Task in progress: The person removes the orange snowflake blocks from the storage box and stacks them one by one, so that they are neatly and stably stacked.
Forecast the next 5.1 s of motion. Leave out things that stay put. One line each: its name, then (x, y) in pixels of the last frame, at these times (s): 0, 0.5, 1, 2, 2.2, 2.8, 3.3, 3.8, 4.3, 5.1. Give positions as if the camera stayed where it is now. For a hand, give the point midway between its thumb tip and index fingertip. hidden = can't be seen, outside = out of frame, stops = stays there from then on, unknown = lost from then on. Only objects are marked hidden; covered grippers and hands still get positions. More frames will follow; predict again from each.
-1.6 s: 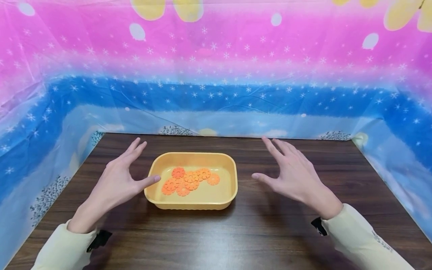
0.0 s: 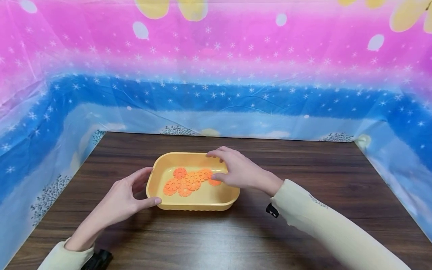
orange snowflake block: (205, 175) (205, 175) (205, 175) (199, 178) (200, 179) (199, 181) (196, 181) (194, 180) (200, 172) (224, 158)
right hand: (205, 166) (197, 172) (198, 175) (196, 177) (198, 178) (195, 181) (193, 182) (192, 180) (196, 171) (220, 159)

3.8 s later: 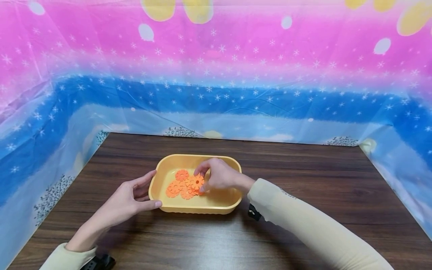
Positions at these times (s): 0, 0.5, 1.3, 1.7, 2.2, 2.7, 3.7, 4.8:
orange snowflake block: (197, 182) (203, 174) (228, 161) (248, 157) (263, 161) (275, 166) (280, 173) (282, 175)
right hand: (194, 182) (200, 174) (223, 161) (241, 158) (257, 161) (268, 165) (274, 171) (274, 174)

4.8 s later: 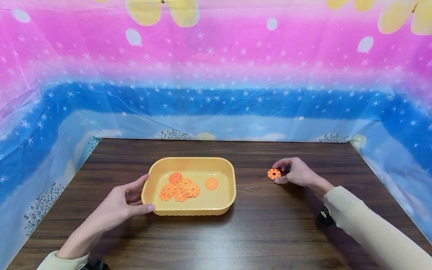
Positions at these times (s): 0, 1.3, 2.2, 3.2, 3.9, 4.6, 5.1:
right hand: (267, 173) (268, 174) (265, 167) (235, 161) (211, 164) (192, 177) (189, 184)

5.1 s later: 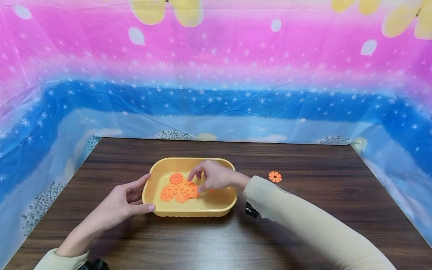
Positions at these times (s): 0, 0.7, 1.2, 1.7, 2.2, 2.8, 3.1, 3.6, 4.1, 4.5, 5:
orange snowflake block: (194, 192) (193, 192) (194, 192) (195, 192) (196, 193) (194, 189) (194, 190) (192, 189) (195, 183) (203, 176) (226, 165)
right hand: (190, 184) (191, 187) (191, 188) (192, 189) (194, 189) (192, 187) (193, 186) (192, 187) (193, 182) (201, 175) (223, 165)

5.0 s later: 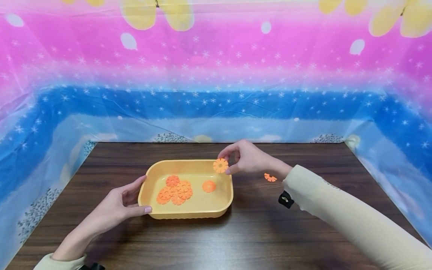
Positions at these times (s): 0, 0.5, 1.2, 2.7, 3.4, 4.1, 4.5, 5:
orange snowflake block: (221, 166) (240, 162) (259, 166) (271, 175) stops
right hand: (218, 165) (236, 162) (255, 165) (267, 173) stops

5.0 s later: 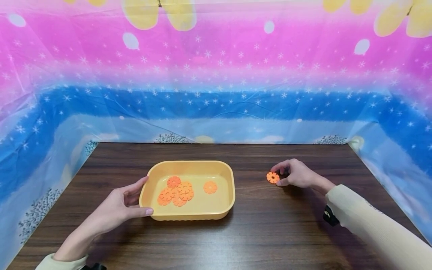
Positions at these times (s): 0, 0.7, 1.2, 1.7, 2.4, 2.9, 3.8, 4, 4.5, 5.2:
right hand: (267, 175) (263, 164) (248, 158) (225, 157) (196, 162) (180, 173) (181, 183) (182, 182) (185, 185) (188, 189)

